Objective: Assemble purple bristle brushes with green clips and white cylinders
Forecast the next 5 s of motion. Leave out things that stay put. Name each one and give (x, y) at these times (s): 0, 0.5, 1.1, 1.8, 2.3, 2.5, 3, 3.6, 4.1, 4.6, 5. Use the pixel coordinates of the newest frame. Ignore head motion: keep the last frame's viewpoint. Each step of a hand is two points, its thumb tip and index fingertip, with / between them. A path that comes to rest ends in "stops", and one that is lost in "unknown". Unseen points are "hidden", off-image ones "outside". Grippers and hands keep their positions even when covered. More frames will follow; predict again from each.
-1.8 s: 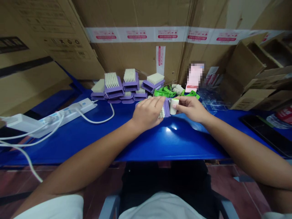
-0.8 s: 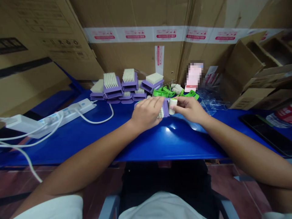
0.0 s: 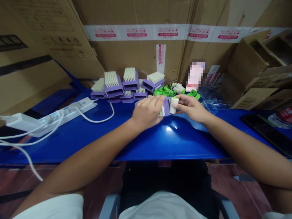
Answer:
left hand: (159, 113)/(164, 97) (160, 113)/(165, 96) (159, 113)/(170, 101) (160, 113)/(170, 101) (160, 112)/(170, 100) (160, 113)/(170, 101) (160, 113)/(170, 100) stops
right hand: (170, 106)/(171, 101) (170, 107)/(170, 101) (171, 107)/(169, 98) (172, 107)/(173, 98) (173, 106)/(171, 97) (174, 107)/(172, 98) (172, 108)/(172, 96) (170, 112)/(171, 100) (169, 113)/(172, 102) (170, 107)/(171, 101) (169, 110)/(170, 103)

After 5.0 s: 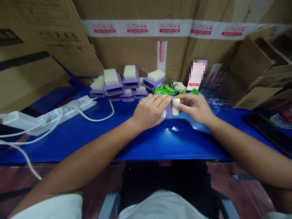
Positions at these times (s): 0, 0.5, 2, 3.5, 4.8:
purple bristle brush with green clip and white roller: (159, 106) (158, 105) (159, 99) (161, 104) (161, 106)
left hand: (162, 113)/(170, 98) (162, 109)/(170, 96) (170, 115)/(179, 113) (171, 111)/(178, 100) (170, 113)/(177, 101)
right hand: (171, 109)/(171, 102) (171, 107)/(171, 102) (178, 116)/(169, 95) (173, 108)/(169, 107) (172, 108)/(173, 113)

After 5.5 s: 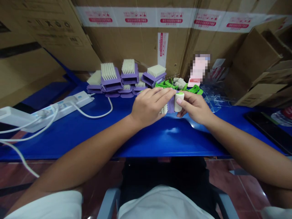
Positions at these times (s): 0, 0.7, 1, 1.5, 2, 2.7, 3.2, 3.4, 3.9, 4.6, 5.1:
right hand: (175, 100)/(173, 102) (172, 103)/(173, 108) (172, 103)/(174, 108) (171, 104)/(170, 106) (171, 105)/(169, 105) (173, 103)/(174, 108) (173, 103)/(173, 107) (173, 103)/(173, 108) (174, 104)/(177, 110) (173, 104)/(176, 110) (169, 117)/(170, 90)

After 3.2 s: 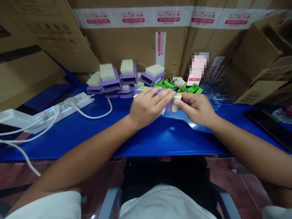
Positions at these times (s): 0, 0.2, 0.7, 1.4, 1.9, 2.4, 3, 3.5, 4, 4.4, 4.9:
purple bristle brush with green clip and white roller: (157, 99) (157, 99) (158, 101) (157, 101) (158, 102) (159, 104) (156, 98) (155, 99) (158, 103) (154, 106) (154, 108)
clear plastic cap: (212, 102) (212, 102) (212, 102) (212, 102) (212, 102) (212, 102) (211, 104) (199, 96) (197, 84) (197, 86) (190, 94)
left hand: (167, 106)/(173, 94) (168, 107)/(174, 94) (166, 106)/(173, 94) (165, 105)/(173, 94) (167, 107)/(171, 92) (168, 111)/(171, 92) (160, 105)/(165, 84) (159, 105)/(160, 86) (165, 115)/(169, 92) (164, 113)/(165, 100) (163, 107)/(157, 101)
right hand: (171, 103)/(171, 107) (170, 102)/(172, 107) (172, 104)/(175, 109) (171, 103)/(174, 109) (167, 117)/(168, 89) (172, 114)/(168, 96) (205, 101)/(211, 97) (194, 97)/(190, 90) (192, 87)/(194, 76) (194, 84)/(198, 78) (185, 95)/(187, 85)

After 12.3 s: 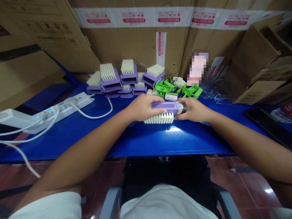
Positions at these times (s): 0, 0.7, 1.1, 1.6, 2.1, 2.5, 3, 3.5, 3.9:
clear plastic cap: (181, 108) (181, 108) (181, 108) (181, 108) (181, 108) (180, 107) (181, 108) (181, 107) (183, 99)
left hand: (168, 111)/(165, 105) (167, 111)/(165, 104) (167, 111)/(165, 105) (167, 111)/(165, 105) (168, 111)/(165, 105) (168, 110)/(165, 105) (168, 111)/(165, 105) (168, 111)/(165, 105) (166, 102)/(164, 98)
right hand: (174, 119)/(172, 110) (174, 119)/(173, 110) (174, 118)/(173, 110) (174, 119)/(172, 110) (174, 119)/(173, 110) (174, 119)/(172, 110) (173, 119)/(172, 109) (174, 119)/(172, 108) (174, 112)/(174, 101)

